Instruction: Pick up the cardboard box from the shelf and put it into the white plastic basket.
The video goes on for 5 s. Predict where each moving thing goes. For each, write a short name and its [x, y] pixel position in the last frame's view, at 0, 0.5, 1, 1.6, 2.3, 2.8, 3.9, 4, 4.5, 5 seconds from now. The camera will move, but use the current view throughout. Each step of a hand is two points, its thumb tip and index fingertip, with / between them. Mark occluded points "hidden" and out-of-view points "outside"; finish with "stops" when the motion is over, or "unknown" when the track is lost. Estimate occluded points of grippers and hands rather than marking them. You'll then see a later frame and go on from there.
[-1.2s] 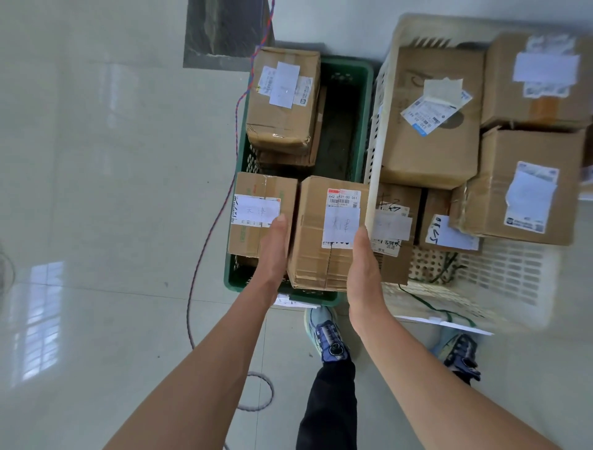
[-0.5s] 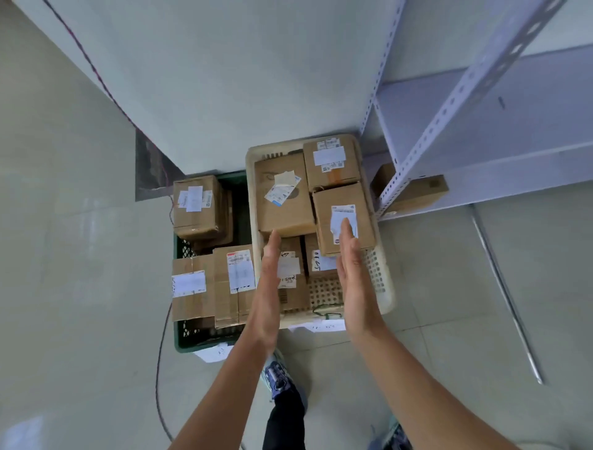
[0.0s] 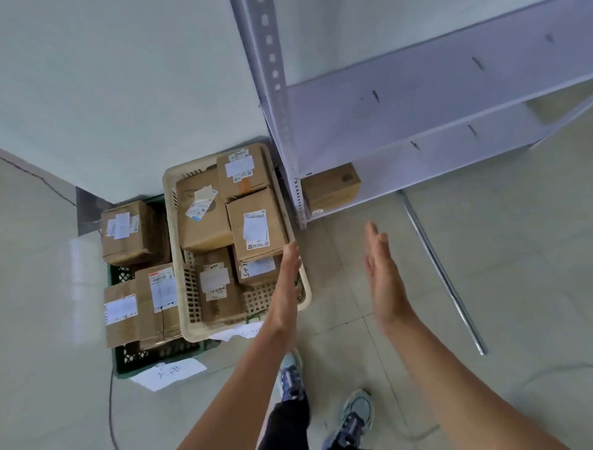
cardboard box with red and yellow tape: [329, 187] [329, 187] [329, 187] [329, 182] [334, 179] [336, 172] [356, 190] [361, 196] [372, 239] [286, 287]
left hand: [291, 247]/[297, 237] [321, 198]/[317, 203] [321, 175]/[306, 179] [304, 169]/[311, 177] [304, 185]/[312, 183] [298, 181]/[312, 179] [321, 200]/[329, 193] [324, 206]/[335, 200] [314, 254]/[323, 245] [219, 316]/[241, 292]
right hand: [378, 234]/[366, 219] [393, 193]/[391, 194] [360, 167]/[360, 169] [348, 154]/[340, 167] [370, 165]/[355, 172] [373, 156]/[355, 162] [392, 177]/[372, 181] [400, 181]/[379, 185] [425, 210]/[393, 217] [327, 259]/[305, 270]

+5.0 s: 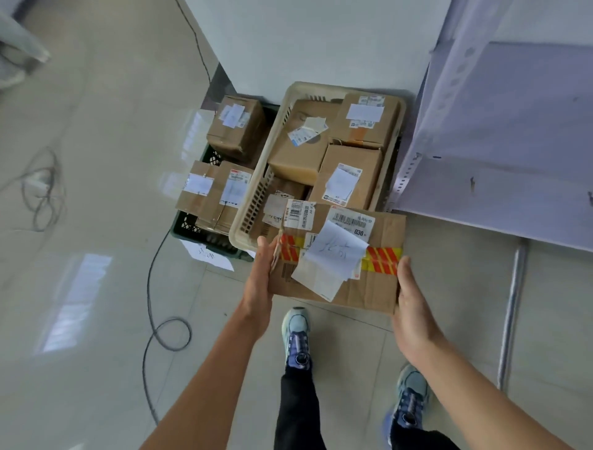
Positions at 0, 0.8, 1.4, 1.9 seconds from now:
cardboard box with red and yellow tape: [338, 255] [253, 189] [268, 180] [276, 184]
left hand: [265, 239]/[296, 231] [209, 167]/[229, 175] [229, 166]/[246, 176] [237, 169]/[253, 179]
right hand: [402, 257]/[369, 252] [284, 184]/[286, 196] [299, 175]/[294, 185] [303, 179]/[312, 194]

